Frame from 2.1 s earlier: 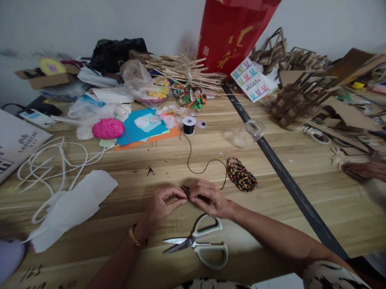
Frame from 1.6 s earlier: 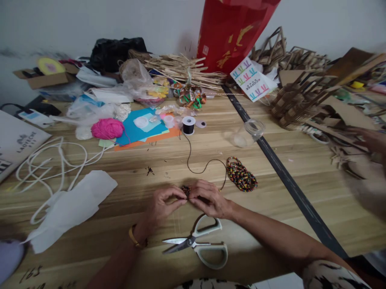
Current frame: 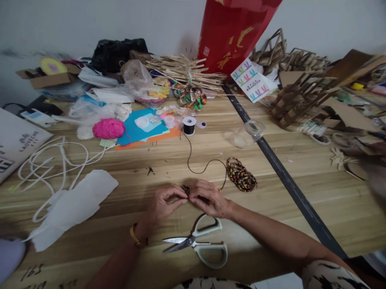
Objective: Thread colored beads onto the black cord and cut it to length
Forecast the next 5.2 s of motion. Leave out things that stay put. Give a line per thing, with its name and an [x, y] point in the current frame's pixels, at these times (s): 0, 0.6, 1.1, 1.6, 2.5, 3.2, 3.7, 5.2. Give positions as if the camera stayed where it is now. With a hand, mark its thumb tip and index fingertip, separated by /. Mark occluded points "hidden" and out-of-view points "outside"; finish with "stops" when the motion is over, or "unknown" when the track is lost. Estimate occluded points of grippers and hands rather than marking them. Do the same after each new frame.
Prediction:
left hand: [188, 200]/[187, 200] [188, 200]/[188, 200] [186, 199]/[186, 199] [186, 199]/[186, 200] [189, 201]/[187, 201] [187, 197]/[186, 201] [188, 199]/[186, 201] [189, 210]/[189, 215]
right hand: [191, 200]/[191, 202] [191, 201]/[190, 202] [190, 201]/[189, 200] [190, 204]/[191, 203] [189, 207]/[192, 202] [195, 202]/[197, 199] [189, 206]/[190, 202] [204, 199]/[198, 194]

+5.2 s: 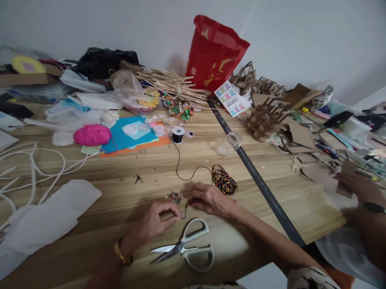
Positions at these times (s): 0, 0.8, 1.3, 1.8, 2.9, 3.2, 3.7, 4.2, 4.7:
left hand: [179, 216]/[179, 221] [177, 211]/[177, 217] [175, 207]/[176, 206] [175, 206]/[175, 210] [172, 202]/[172, 207] [171, 200]/[171, 205] [168, 203]/[171, 206] [170, 202]/[171, 204] [171, 203]/[174, 205]
right hand: [192, 204]/[187, 200] [182, 224]/[179, 213] [181, 206]/[181, 208] [178, 209]/[179, 209] [174, 205]/[174, 204] [177, 200]/[176, 202] [178, 199]/[177, 199] [178, 199]/[176, 201] [180, 193]/[181, 195]

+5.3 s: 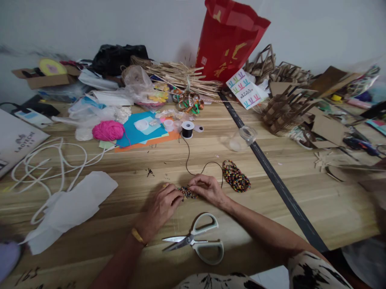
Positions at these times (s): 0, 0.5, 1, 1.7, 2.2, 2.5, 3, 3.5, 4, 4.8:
right hand: [189, 189]/[190, 187] [188, 196]/[186, 198] [188, 196]/[186, 197] [187, 198]/[185, 198] [187, 198]/[184, 198] [187, 198]/[185, 199] [186, 200]/[185, 198] [186, 202]/[188, 201] [185, 204]/[187, 202] [184, 206]/[186, 200]

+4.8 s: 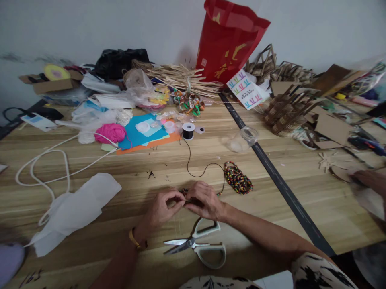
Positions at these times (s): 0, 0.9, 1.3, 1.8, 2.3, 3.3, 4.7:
right hand: [185, 208]/[187, 202] [189, 203]/[186, 202] stops

